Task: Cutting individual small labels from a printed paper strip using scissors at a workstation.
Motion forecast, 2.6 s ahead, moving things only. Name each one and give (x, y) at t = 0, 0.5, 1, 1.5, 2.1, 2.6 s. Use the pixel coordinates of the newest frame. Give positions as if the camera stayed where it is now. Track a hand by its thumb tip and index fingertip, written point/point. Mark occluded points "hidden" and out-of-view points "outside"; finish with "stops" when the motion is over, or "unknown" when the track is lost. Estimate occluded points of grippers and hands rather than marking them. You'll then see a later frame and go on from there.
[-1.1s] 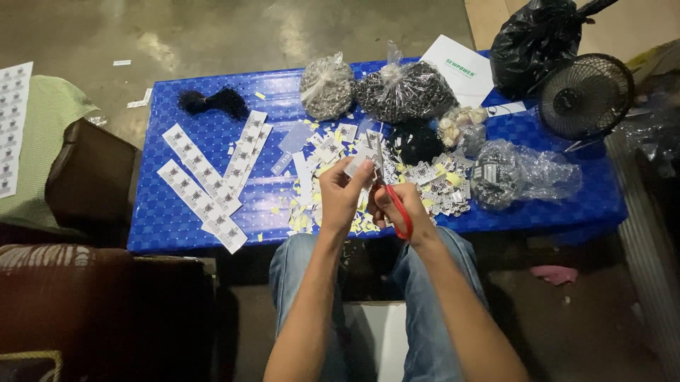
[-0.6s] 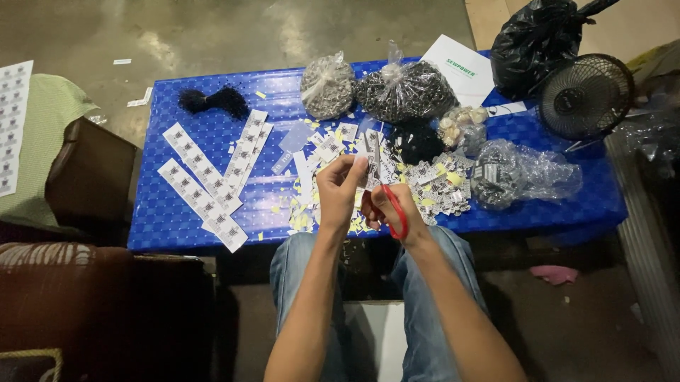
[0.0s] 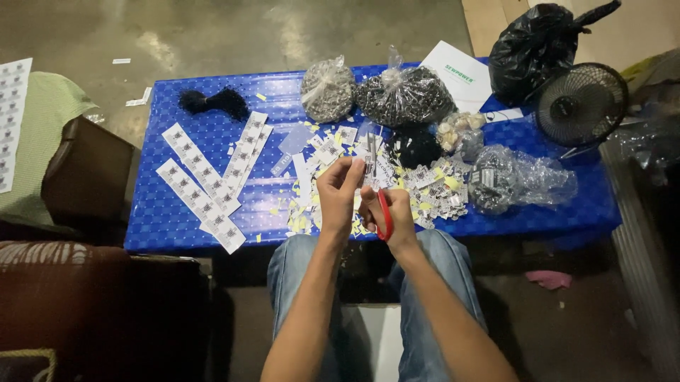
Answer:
red-handled scissors: (379, 191) (405, 171) (409, 168) (417, 160) (370, 184) (371, 184)
small white printed label piece: (364, 170) (376, 166) (366, 167) (368, 159) (346, 158) (344, 160)
left hand: (361, 159)/(368, 166) (367, 160)/(376, 148) (380, 165)/(366, 137) (383, 161)/(380, 166) (354, 158)/(359, 165) (355, 158)/(356, 175)
right hand: (360, 183)/(367, 219) (374, 173)/(373, 182) (381, 174)/(381, 186) (386, 161)/(383, 176) (347, 187)/(354, 207) (357, 186)/(363, 207)

